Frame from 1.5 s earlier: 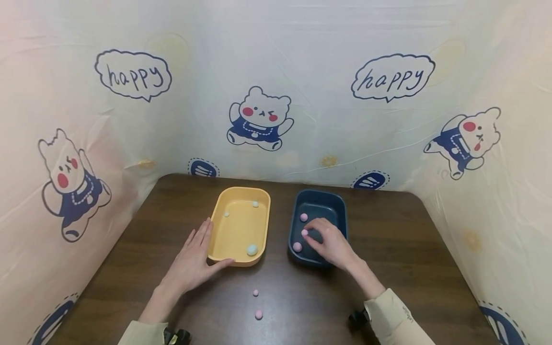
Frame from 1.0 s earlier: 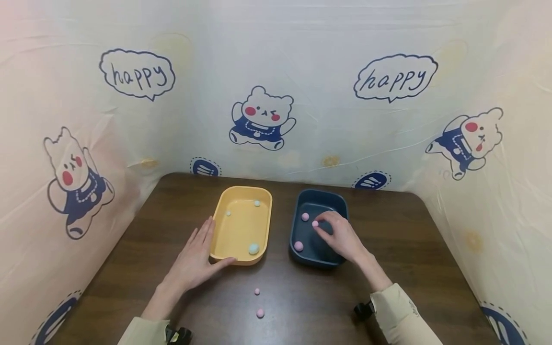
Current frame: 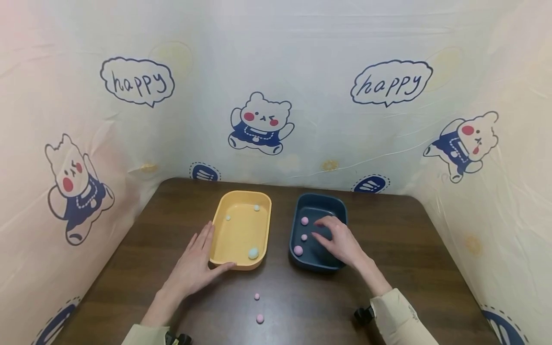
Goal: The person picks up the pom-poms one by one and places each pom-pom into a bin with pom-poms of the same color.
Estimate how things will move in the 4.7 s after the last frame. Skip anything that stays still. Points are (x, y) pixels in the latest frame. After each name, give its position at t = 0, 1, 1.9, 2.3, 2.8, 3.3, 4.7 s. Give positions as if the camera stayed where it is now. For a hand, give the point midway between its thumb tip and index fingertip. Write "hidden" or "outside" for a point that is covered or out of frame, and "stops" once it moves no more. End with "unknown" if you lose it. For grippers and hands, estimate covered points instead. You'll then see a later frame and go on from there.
small pink pom-pom: (256, 296) (256, 296) (256, 296) (256, 296) (256, 293) (258, 291) (297, 248)
right hand: (304, 231) (271, 262) (252, 289) (248, 291) (246, 295) (249, 294) (289, 251)

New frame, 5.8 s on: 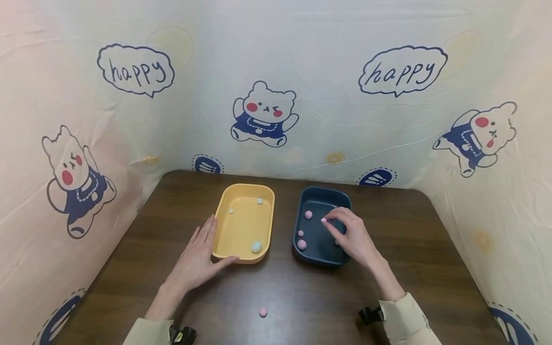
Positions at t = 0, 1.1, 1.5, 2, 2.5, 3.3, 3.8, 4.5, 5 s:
small pink pom-pom: (323, 220) hidden hidden (339, 253) stops
right hand: (316, 224) (312, 224) (302, 231) (280, 256) (263, 277) (249, 302) (247, 308) stops

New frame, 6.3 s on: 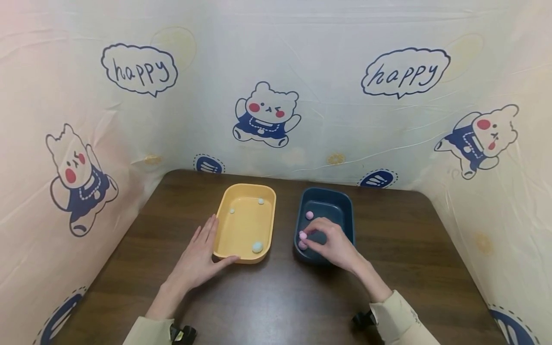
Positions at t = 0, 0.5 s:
medium pink pom-pom: (303, 235) (320, 228)
right hand: (294, 239) (311, 231)

